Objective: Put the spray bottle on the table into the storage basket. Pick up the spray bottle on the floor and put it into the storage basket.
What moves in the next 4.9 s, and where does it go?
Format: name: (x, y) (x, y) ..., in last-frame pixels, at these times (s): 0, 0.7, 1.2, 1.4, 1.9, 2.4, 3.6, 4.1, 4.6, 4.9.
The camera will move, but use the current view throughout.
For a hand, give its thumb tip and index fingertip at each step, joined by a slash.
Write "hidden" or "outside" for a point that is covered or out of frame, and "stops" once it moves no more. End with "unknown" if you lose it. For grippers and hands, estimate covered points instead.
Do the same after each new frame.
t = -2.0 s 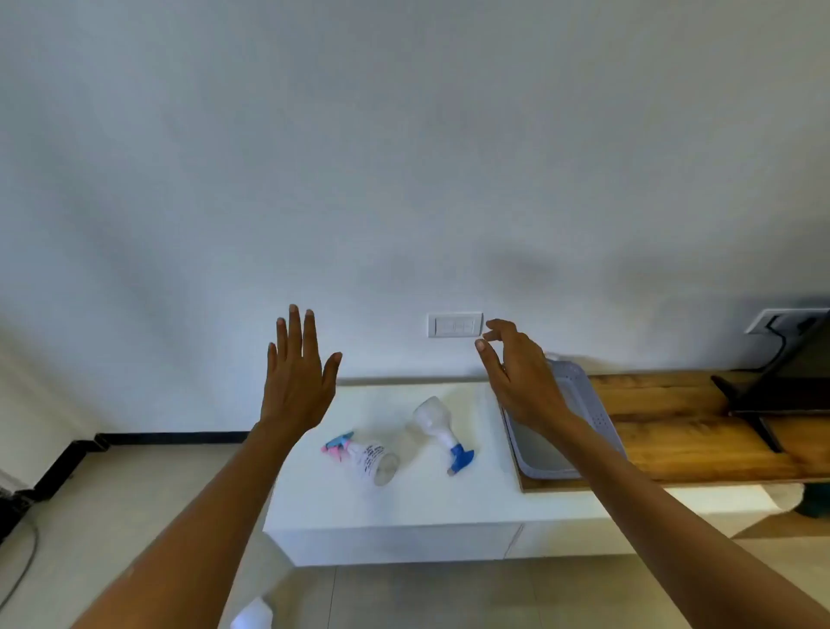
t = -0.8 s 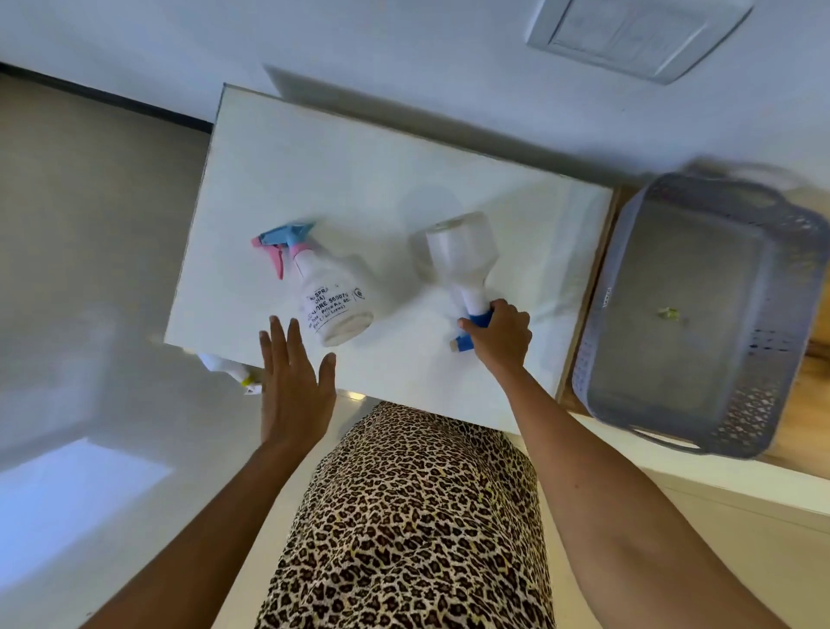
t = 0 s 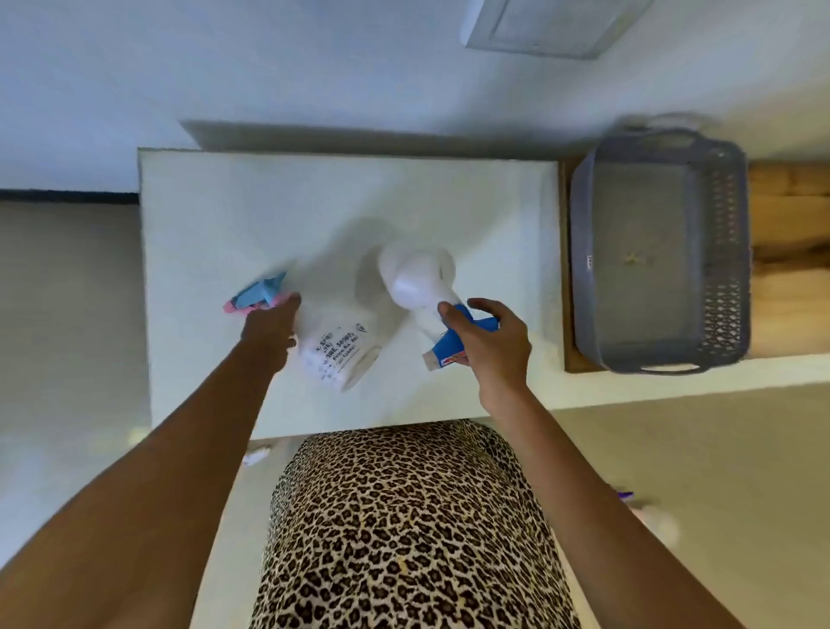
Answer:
white spray bottle with blue head: (432, 302) (603, 317) (652, 334) (643, 328) (658, 324) stops
spray bottle with pink and light blue head: (318, 332) (416, 322) (575, 350) (594, 355) (642, 337) (737, 274) (668, 240) (675, 244) stops
left hand: (301, 293)/(298, 311) (443, 305)/(419, 295) (628, 344)/(586, 313) (653, 351)/(609, 319) (720, 330)/(666, 284) outside/(788, 232) (659, 355)/(662, 336) (828, 528)/outside outside outside
right hand: (443, 304)/(466, 303) (667, 325)/(670, 340) (702, 320)/(695, 336) (692, 308)/(679, 326) (736, 289)/(735, 306) outside (733, 249)/(753, 202) outside outside outside

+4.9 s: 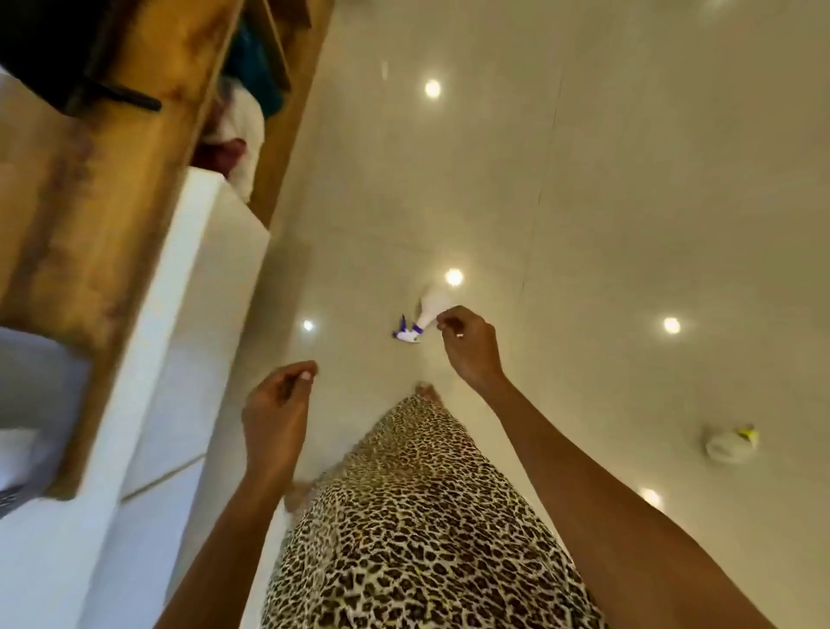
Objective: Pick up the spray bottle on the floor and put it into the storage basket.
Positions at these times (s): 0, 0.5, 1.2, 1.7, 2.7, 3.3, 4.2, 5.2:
white spray bottle with navy trigger: (427, 314) (427, 314) (433, 306) (440, 237) outside outside outside outside
left hand: (317, 372)/(325, 361) (400, 328)/(401, 326) (383, 324)/(392, 298) (395, 210)/(401, 197) outside outside outside outside
right hand: (452, 328)/(441, 324) (439, 334)/(431, 325) (429, 315)/(417, 309) (423, 247)/(421, 213) outside outside outside outside

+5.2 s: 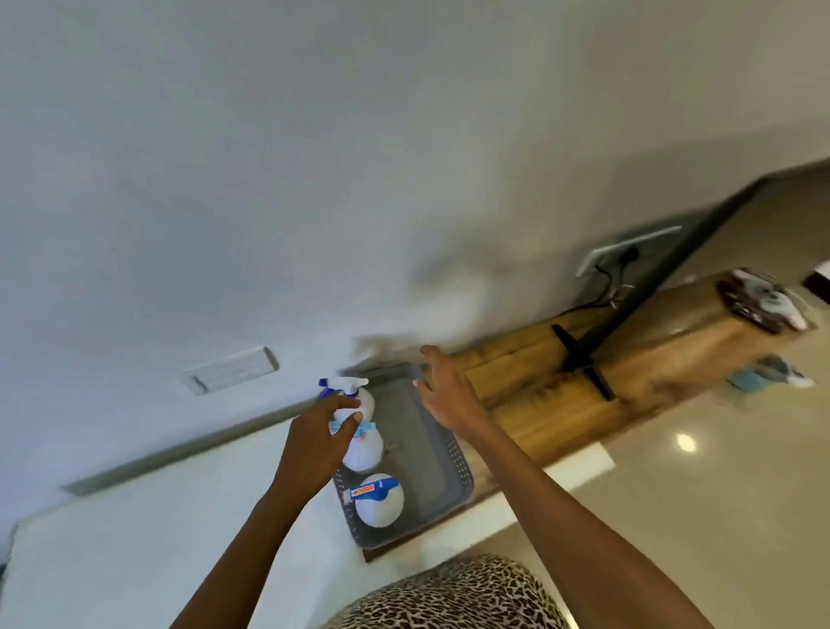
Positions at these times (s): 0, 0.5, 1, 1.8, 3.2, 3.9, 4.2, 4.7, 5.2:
left hand: (361, 411)/(361, 398) outside/(684, 627) unknown
right hand: (422, 381)/(429, 348) outside unknown

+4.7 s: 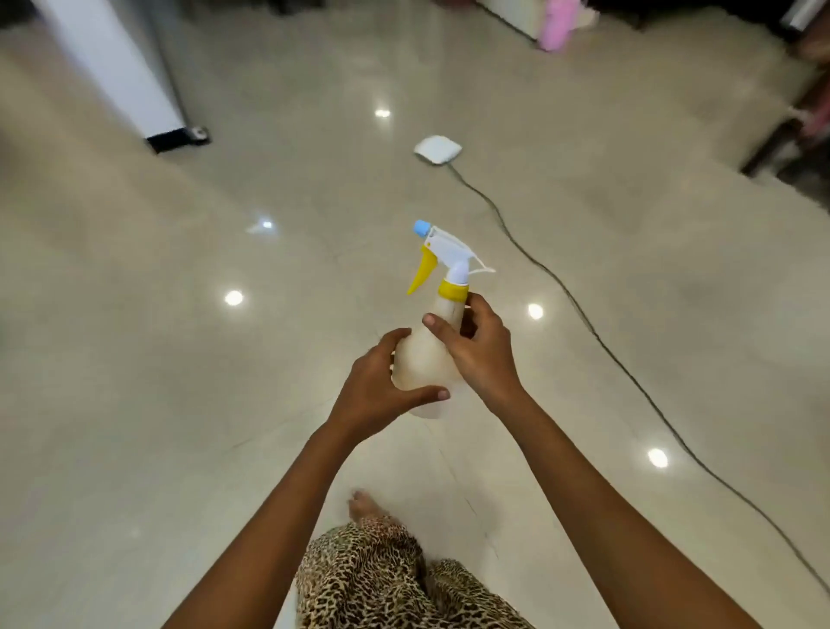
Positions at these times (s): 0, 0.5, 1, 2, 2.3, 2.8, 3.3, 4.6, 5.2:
spray bottle with yellow trigger and blue nozzle: (434, 331) outside hidden hidden outside outside outside hidden hidden
left hand: (450, 394)/(414, 329) outside unknown
right hand: (422, 315)/(439, 306) outside unknown

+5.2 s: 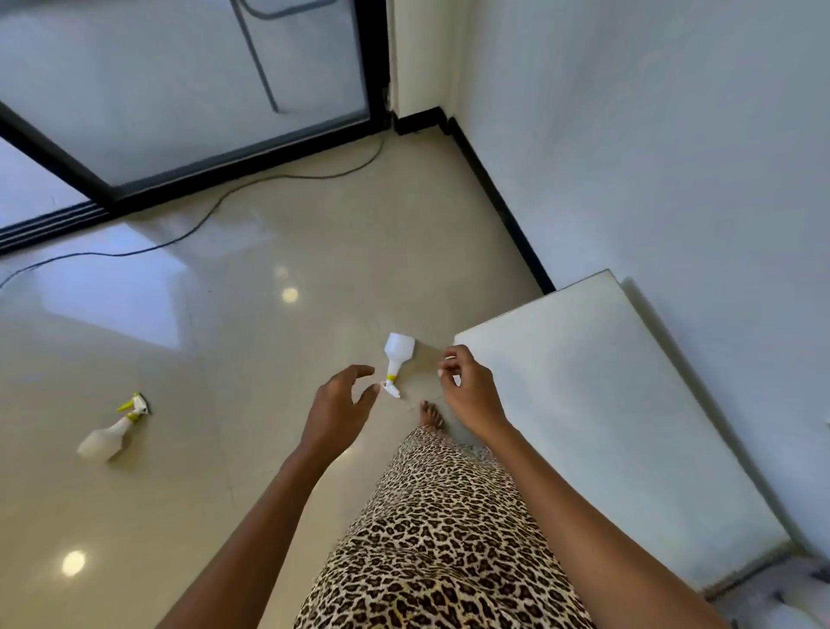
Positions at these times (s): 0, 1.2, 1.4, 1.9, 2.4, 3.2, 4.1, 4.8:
white spray bottle with yellow collar: (396, 359) (397, 356) (401, 350) (368, 310) (344, 219) outside outside outside
left hand: (375, 382)/(372, 366) (360, 371)/(358, 368) (359, 367)/(358, 364) (352, 330)/(343, 317) (359, 279)/(335, 210) outside outside outside
right hand: (444, 372)/(442, 359) (388, 372)/(388, 371) (392, 367)/(389, 365) (363, 308)/(372, 300) (332, 205)/(370, 189) outside outside outside

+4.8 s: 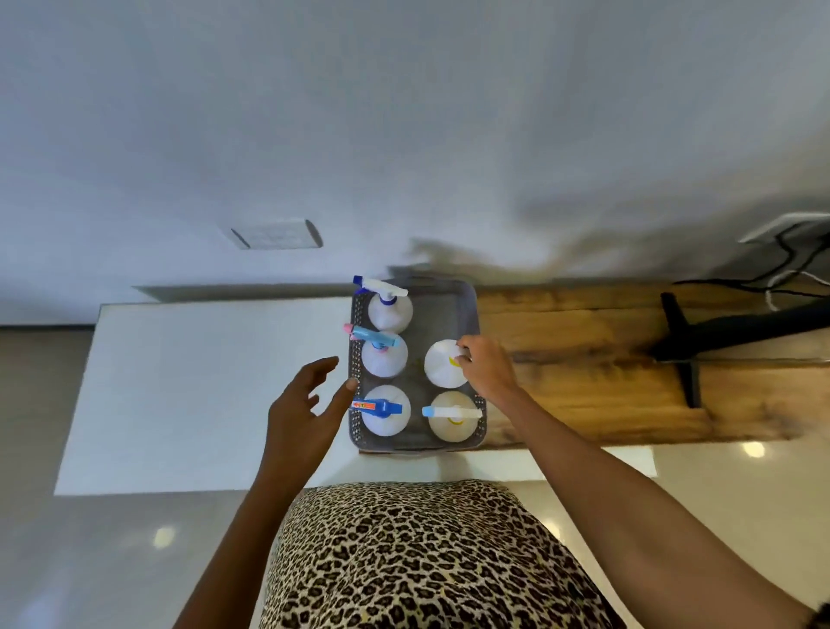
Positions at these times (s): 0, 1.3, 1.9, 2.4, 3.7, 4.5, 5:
white spray bottle with yellow collar: (450, 362) (423, 396) hidden hidden hidden hidden hidden
left hand: (349, 380)/(335, 354) (169, 521)/(159, 491) outside outside outside outside outside
right hand: (459, 357)/(458, 349) (303, 379)/(301, 354) outside outside outside outside outside

